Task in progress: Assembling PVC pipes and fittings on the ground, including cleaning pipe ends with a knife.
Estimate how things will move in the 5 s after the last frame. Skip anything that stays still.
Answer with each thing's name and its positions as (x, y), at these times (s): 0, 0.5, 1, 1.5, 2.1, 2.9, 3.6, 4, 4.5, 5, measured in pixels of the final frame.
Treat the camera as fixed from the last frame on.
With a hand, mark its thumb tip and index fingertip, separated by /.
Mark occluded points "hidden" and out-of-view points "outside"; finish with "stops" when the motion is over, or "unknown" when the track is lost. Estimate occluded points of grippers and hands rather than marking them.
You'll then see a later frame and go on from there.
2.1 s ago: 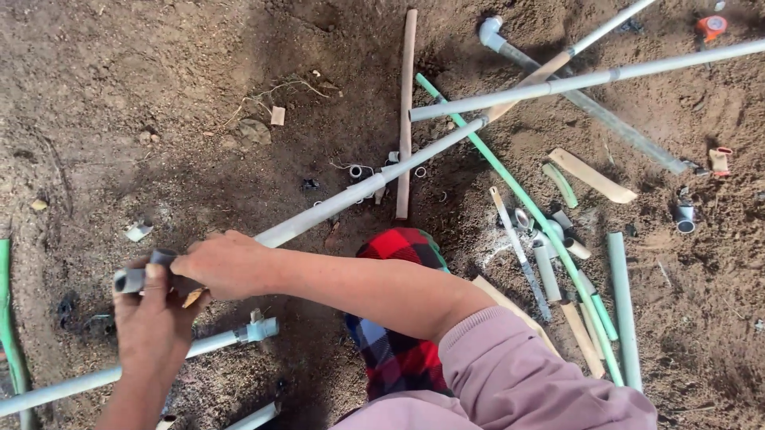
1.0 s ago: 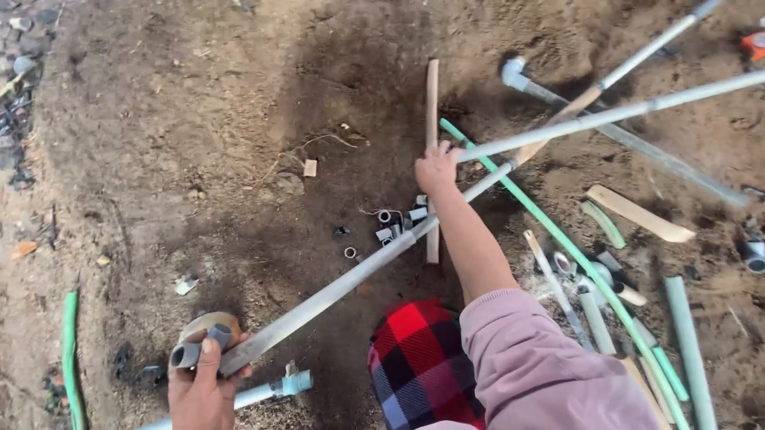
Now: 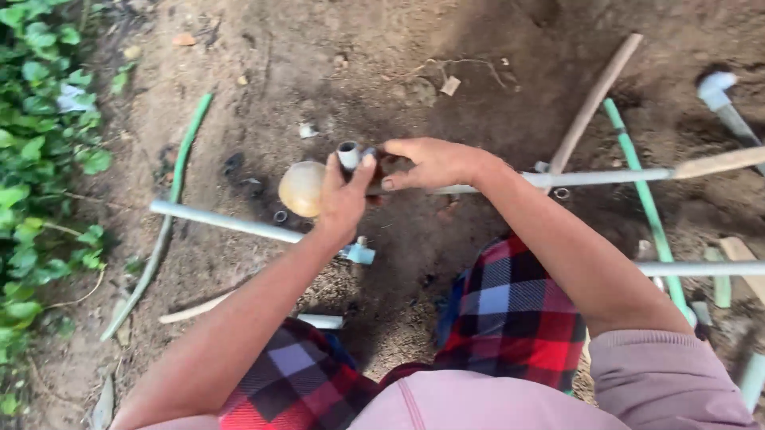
grey PVC elbow fitting: (355, 156) (317, 181) (331, 186) (334, 183) (315, 179) (287, 185) (284, 179) (298, 183) (315, 186) (326, 198)
short grey PVC pipe: (460, 186) (450, 202) (451, 191) (455, 187) (446, 192) (437, 173) (424, 125) (500, 255) (538, 250) (507, 206)
long jointed grey pipe with tan section: (721, 162) (678, 193) (617, 185) (607, 180) (615, 198) (728, 188) (728, 188) (728, 188) (728, 188) (725, 157)
left hand: (369, 157)/(362, 155) (331, 184)/(332, 174) (347, 193)/(341, 181) (348, 199)/(341, 178) (339, 191)/(327, 177) (315, 195)/(306, 179) (311, 179)/(303, 174) (316, 191)/(311, 186) (329, 198)/(325, 189) (350, 203)/(343, 199)
right hand: (382, 185)/(381, 161) (386, 210)/(398, 208) (376, 206)/(391, 205) (384, 209)/(389, 202) (370, 212)/(378, 199) (351, 185)/(348, 190) (430, 155)/(432, 135) (498, 262)/(510, 258) (525, 234)/(532, 231) (488, 199)/(490, 184)

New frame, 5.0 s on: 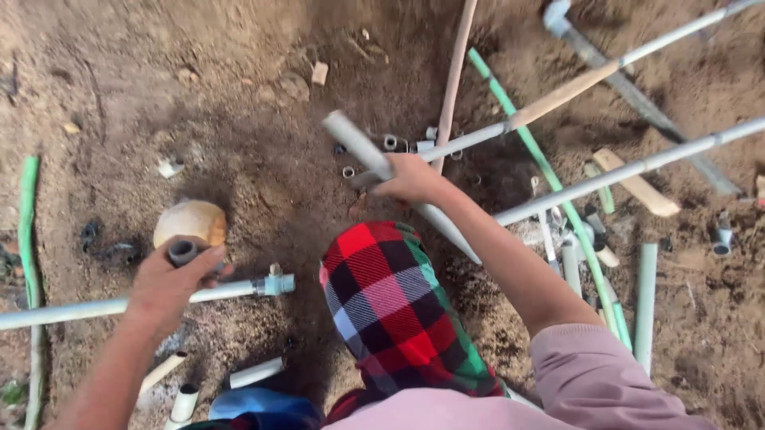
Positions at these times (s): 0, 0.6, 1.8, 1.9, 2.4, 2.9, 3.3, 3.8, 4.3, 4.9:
grey PVC elbow fitting: (189, 254) (246, 234) (142, 215) (154, 210) (156, 214) (160, 213) (176, 207) (200, 217) (169, 227) (122, 224)
short grey PVC pipe: (404, 188) (311, 199) (380, 227) stops
long jointed grey pipe with tan section: (564, 93) (496, 152) (484, 123) (497, 131) (491, 125) (487, 128) (469, 124) (435, 167) (463, 150) (471, 112)
left hand: (221, 250)/(213, 247) (266, 226)/(265, 232) (167, 213)/(157, 208) (174, 211)/(166, 201) (180, 216)/(165, 198) (177, 208)/(172, 201) (191, 196)/(181, 198) (211, 229)/(200, 217) (213, 232)/(183, 213) (156, 219)/(148, 212)
right hand: (377, 192)/(377, 173) (278, 233)/(286, 223) (209, 204)/(227, 198) (217, 200)/(245, 201) (221, 211)/(236, 207) (220, 218)/(232, 213) (210, 218)/(234, 206) (257, 229)/(253, 212) (245, 227)/(242, 218) (284, 191)/(283, 184)

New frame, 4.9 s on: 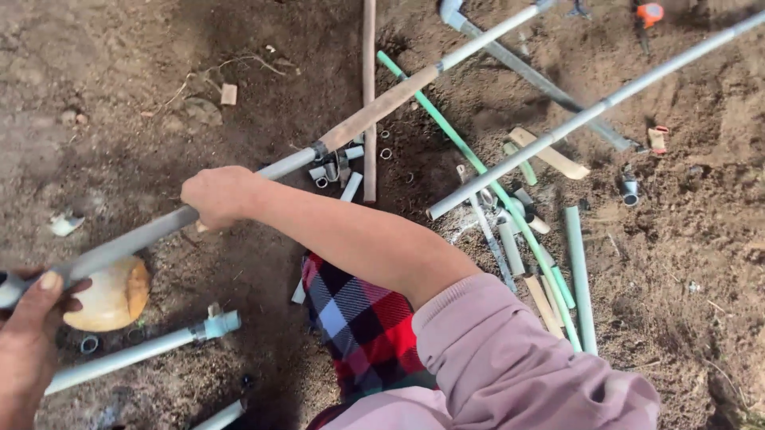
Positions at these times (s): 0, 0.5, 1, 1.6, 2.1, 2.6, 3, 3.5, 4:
grey PVC elbow fitting: (12, 290) (33, 290) outside (38, 314) (65, 316) (193, 307) (186, 313) stops
long jointed grey pipe with tan section: (380, 107) (363, 108) (364, 132) (366, 127) (366, 131) (374, 154) stops
long green pipe: (502, 193) (502, 193) (502, 193) (502, 193) (502, 193) (502, 193) (502, 193) (502, 193) (472, 151)
left hand: (53, 277)/(42, 271) (45, 280)/(40, 281) outside/(9, 312) outside (67, 303)/(69, 305) (115, 386)/(96, 372) (119, 415)/(102, 400) (140, 401)/(128, 376) (134, 378)/(114, 373)
right hand: (205, 218)/(204, 210) (216, 218)/(218, 206) (216, 234)/(214, 222) (211, 241)/(214, 225) (224, 240)/(223, 233) (249, 262)/(252, 264) (217, 284)/(211, 273) (240, 151)/(262, 147) (518, 217)/(519, 211)

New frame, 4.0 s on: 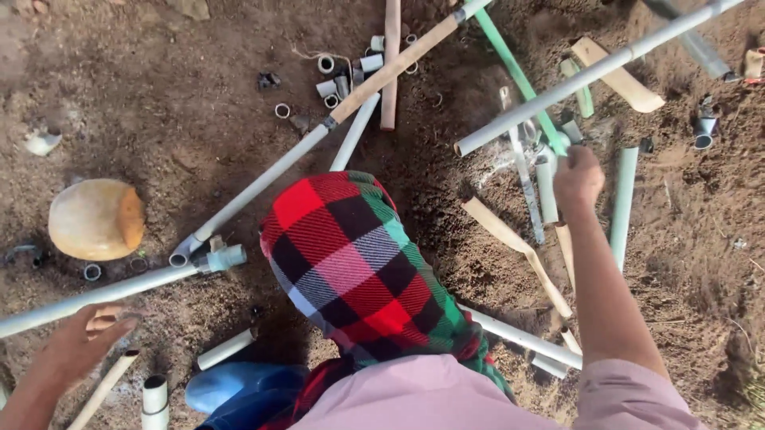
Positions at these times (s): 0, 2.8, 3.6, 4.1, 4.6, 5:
grey PVC elbow fitting: (184, 252) (184, 252) (196, 256) (203, 237) (212, 228) (201, 234)
long jointed grey pipe with tan section: (394, 68) (394, 68) (385, 77) (402, 62) (408, 54) (400, 57)
long green pipe: (516, 74) hidden (186, 140) (157, 149) (129, 157) (101, 149)
left hand: (132, 319)/(114, 310) (172, 305)/(159, 281) (189, 286)/(176, 270) (178, 251)/(184, 251) (188, 245)/(196, 238) (190, 254)/(173, 231)

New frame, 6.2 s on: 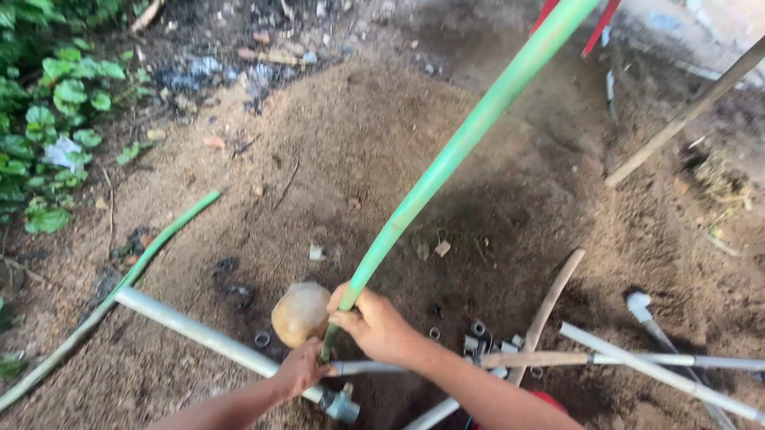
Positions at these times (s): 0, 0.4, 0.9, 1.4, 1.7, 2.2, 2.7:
long jointed grey pipe with tan section: (535, 360) (534, 363) (551, 363) (548, 363) (546, 361) (544, 358) (535, 358)
long green pipe: (412, 203) (455, 163) (461, 178) (408, 184) (413, 181) (412, 208) (415, 192)
left hand: (335, 368)/(331, 359) (343, 356)/(338, 349) (348, 355)/(343, 353) (340, 360)/(349, 342) (337, 363)/(352, 338) (342, 360)/(348, 348) (344, 360)/(338, 357)
right hand: (334, 317)/(332, 309) (337, 309)/(342, 267) (404, 233)/(454, 167) (365, 246)/(401, 166) (366, 252)/(399, 170) (364, 256)/(417, 184) (363, 266)/(398, 199)

